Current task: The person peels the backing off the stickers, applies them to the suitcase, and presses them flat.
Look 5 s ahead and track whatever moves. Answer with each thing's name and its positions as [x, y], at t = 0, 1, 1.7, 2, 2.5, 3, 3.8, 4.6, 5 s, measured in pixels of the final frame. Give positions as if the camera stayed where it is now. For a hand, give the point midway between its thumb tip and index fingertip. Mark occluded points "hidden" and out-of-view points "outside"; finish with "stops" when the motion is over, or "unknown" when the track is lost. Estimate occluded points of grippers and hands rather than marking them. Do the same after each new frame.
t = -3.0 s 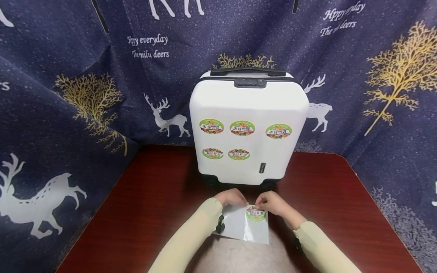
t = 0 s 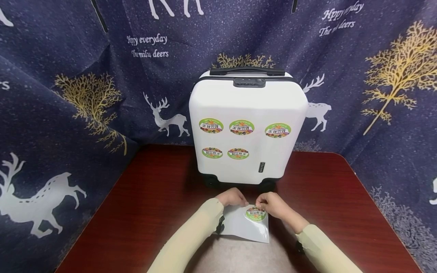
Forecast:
oval green fruit sticker: [256, 214] [257, 216] [261, 204] [261, 198] [265, 189] [267, 180] [269, 165] [269, 157] [269, 157]
right hand: [257, 208] [259, 209] [262, 202] [263, 195] [267, 185] [270, 177] [274, 162] [276, 155] [275, 155]

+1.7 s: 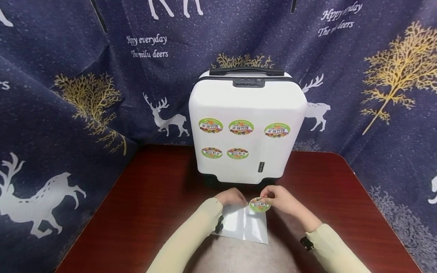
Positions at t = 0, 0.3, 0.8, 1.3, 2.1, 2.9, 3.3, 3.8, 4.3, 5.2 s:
oval green fruit sticker: [260, 204] [261, 198] [265, 188] [267, 179] [268, 165] [269, 156] stops
right hand: [261, 201] [263, 194] [267, 184] [270, 176] [274, 162] [275, 155] stops

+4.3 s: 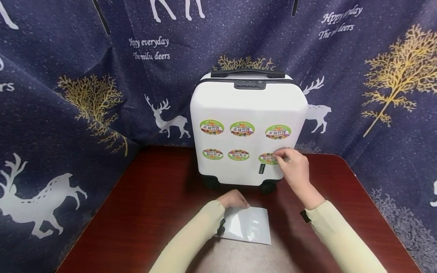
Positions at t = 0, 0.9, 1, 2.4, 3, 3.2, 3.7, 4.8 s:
left hand: [247, 208] [247, 208] [247, 208] [247, 208] [247, 208] [247, 208] [247, 209] [214, 207]
right hand: [275, 154] [275, 153] [275, 153] [281, 173] [268, 200] [265, 210] [264, 212] [267, 207]

